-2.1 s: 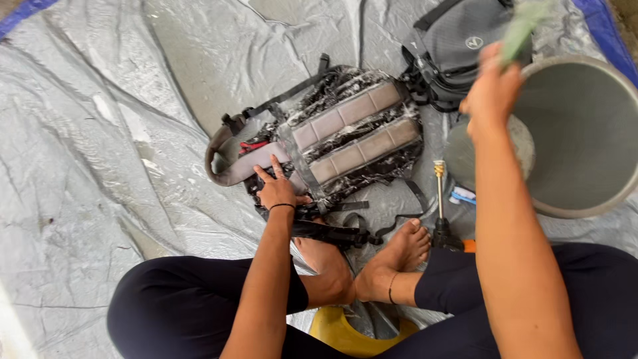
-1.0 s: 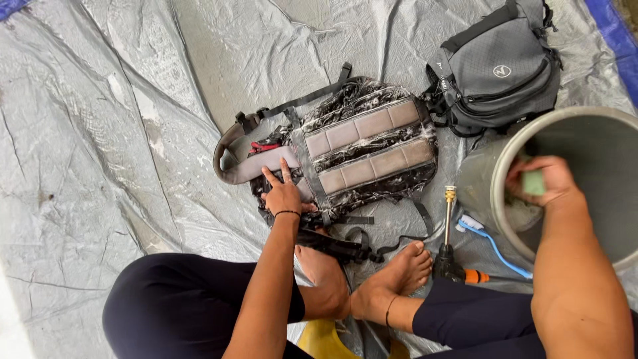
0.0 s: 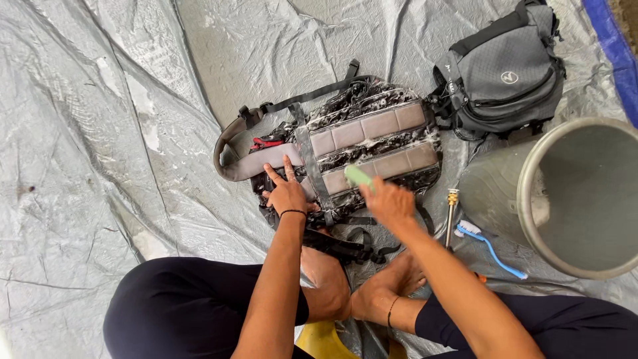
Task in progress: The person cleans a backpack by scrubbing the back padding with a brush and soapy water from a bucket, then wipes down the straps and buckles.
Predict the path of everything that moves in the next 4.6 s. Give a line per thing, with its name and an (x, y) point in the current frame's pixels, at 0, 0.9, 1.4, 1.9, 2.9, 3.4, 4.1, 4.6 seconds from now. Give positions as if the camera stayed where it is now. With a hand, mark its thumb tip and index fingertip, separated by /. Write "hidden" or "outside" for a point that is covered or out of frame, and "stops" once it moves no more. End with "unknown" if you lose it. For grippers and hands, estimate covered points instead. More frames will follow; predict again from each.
green scrub brush: (360, 178) (398, 151) (429, 196) (388, 194) (335, 217) (334, 217) (399, 188) (412, 181)
left hand: (303, 202)/(283, 161) (304, 198)/(282, 159) (299, 195)/(284, 162) (308, 201)/(284, 163) (300, 188)/(281, 160) (297, 181)/(281, 159) (305, 188)/(285, 162) (307, 186)/(284, 163)
right hand: (363, 194)/(377, 195) (391, 164)/(405, 182) (423, 193)/(418, 211) (382, 211)/(377, 214) (331, 231)/(351, 237) (330, 234)/(350, 240) (395, 198)/(410, 213) (406, 190)/(415, 207)

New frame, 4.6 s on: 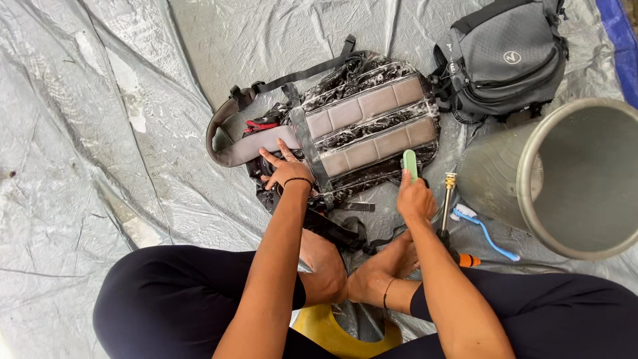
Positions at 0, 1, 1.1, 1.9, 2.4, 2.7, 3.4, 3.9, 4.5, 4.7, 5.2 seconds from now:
green scrub brush: (410, 165) (423, 166) (383, 170) (428, 120) (392, 112) (401, 102) (370, 102) (362, 74) (328, 90) (348, 83) (417, 74)
black backpack with gray padding: (352, 131) (350, 132) (351, 136) (350, 135) (350, 134) (348, 136) stops
right hand: (404, 174)/(412, 191) (414, 171)/(414, 193) (371, 180)/(379, 191) (420, 129)/(427, 149) (390, 124)/(400, 141) (393, 120)/(407, 131) (365, 123)/(384, 128) (353, 88)/(384, 99) (320, 105)/(339, 116) (343, 99)/(374, 104) (410, 76)/(423, 101)

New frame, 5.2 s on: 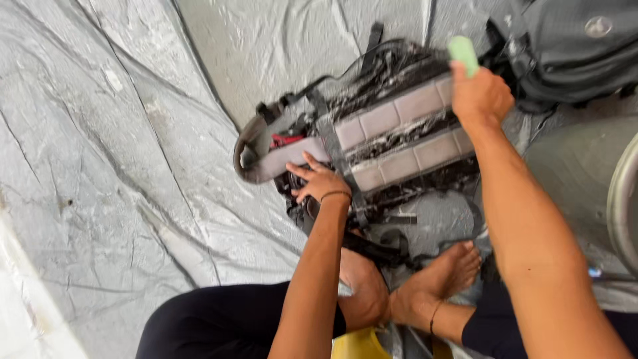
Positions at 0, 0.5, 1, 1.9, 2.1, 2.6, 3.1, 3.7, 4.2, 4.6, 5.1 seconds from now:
green scrub brush: (464, 57) (487, 109) (452, 147) (371, 180) (364, 153) (329, 127) (341, 146) (352, 149) (397, 173) (369, 201) outside
left hand: (330, 187)/(308, 161) (337, 176)/(304, 159) (334, 174)/(298, 156) (347, 216)/(302, 159) (342, 214)/(303, 159) (323, 198)/(305, 157) (340, 206)/(306, 155) (347, 213)/(305, 157) stops
right hand: (455, 62)/(473, 88) (474, 116)/(489, 139) (437, 161)/(445, 176) (371, 200)/(395, 204) (360, 170)/(384, 174) (320, 139)/(347, 144) (344, 162)/(368, 152) (355, 163)/(377, 164) (406, 194)/(430, 178) (366, 219)/(391, 218) outside

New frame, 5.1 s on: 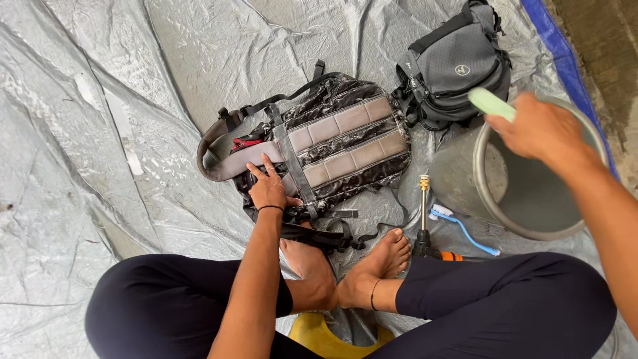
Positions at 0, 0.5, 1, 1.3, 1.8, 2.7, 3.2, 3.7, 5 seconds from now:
green scrub brush: (493, 106) (512, 132) (527, 155) (437, 140) (395, 160) (413, 173) (350, 187) (326, 200) (309, 112)
left hand: (302, 209)/(261, 159) (304, 208)/(262, 158) (304, 210)/(263, 159) (304, 208)/(265, 160) (292, 199)/(263, 160) (288, 194)/(264, 159) (300, 207)/(264, 159) (297, 198)/(263, 159) (305, 204)/(263, 158)
right hand: (491, 121)/(522, 119) (473, 174)/(478, 172) (523, 170)/(515, 171) (427, 155)/(411, 169) (387, 171)/(398, 184) (406, 177)/(413, 194) (346, 202)/(359, 209) (325, 215)/(345, 217) (317, 129)/(338, 127)

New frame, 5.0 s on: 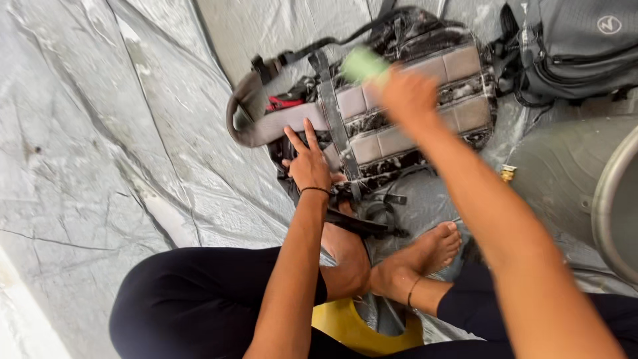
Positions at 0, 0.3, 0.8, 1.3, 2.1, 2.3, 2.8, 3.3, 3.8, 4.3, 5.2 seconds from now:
green scrub brush: (367, 68) (325, 118) (433, 135) (372, 159) (340, 86) (334, 116) (393, 181) (506, 104) (631, 170) (612, 161) (577, 143)
black backpack with gray padding: (384, 118) (387, 114) (384, 115) (382, 115) (382, 114) (383, 116) (383, 117) (391, 119) (444, 153) (388, 117) (384, 128)
left hand: (346, 182)/(304, 124) (332, 177)/(304, 126) (338, 185)/(301, 124) (336, 181)/(305, 128) (337, 177)/(307, 127) (322, 163)/(305, 127) (343, 188)/(310, 138) (359, 260)/(353, 230) (513, 121)/(523, 75) (361, 163)/(351, 143) (371, 166)/(354, 161)
right hand: (374, 92)/(401, 92) (322, 138)/(348, 142) (419, 155)/(436, 168) (370, 180)/(393, 185) (333, 100)/(363, 108) (329, 134)/(354, 145) (382, 200)/(399, 210) (481, 119)/(457, 145) (603, 183)/(579, 182) (550, 159)/(538, 175) (553, 153)/(526, 165)

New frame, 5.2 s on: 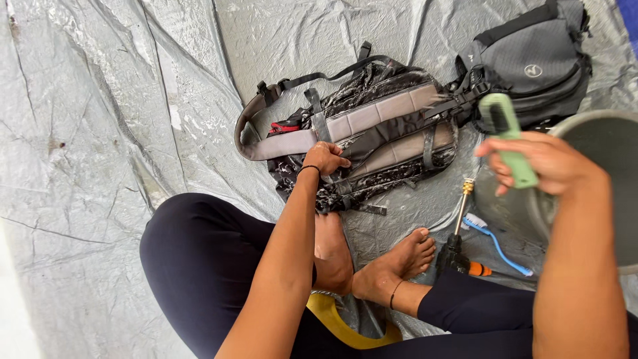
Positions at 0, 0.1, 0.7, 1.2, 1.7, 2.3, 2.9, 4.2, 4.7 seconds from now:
green scrub brush: (509, 142) (433, 130) (339, 174) (352, 166) (357, 153) (323, 179) (341, 157) (365, 145) (393, 139)
black backpack with gray padding: (365, 138) (362, 139) (370, 138) (373, 133) (372, 134) (372, 134) (372, 132) (377, 133) (379, 132)
left hand: (354, 170)/(340, 164) (348, 166)/(349, 164) (335, 132)/(344, 157) (345, 156)/(347, 152) (338, 174)/(328, 166) (309, 172)/(322, 167) (310, 174)/(327, 170) (344, 171)/(337, 157) (376, 153)/(362, 149)
right hand: (493, 150)/(475, 162) (437, 132)/(427, 166) (343, 189)/(363, 175) (353, 185)/(370, 188) (367, 162)/(368, 175) (330, 183)/(347, 188) (348, 168)/(360, 173) (357, 159)/(377, 165) (392, 137)/(386, 165)

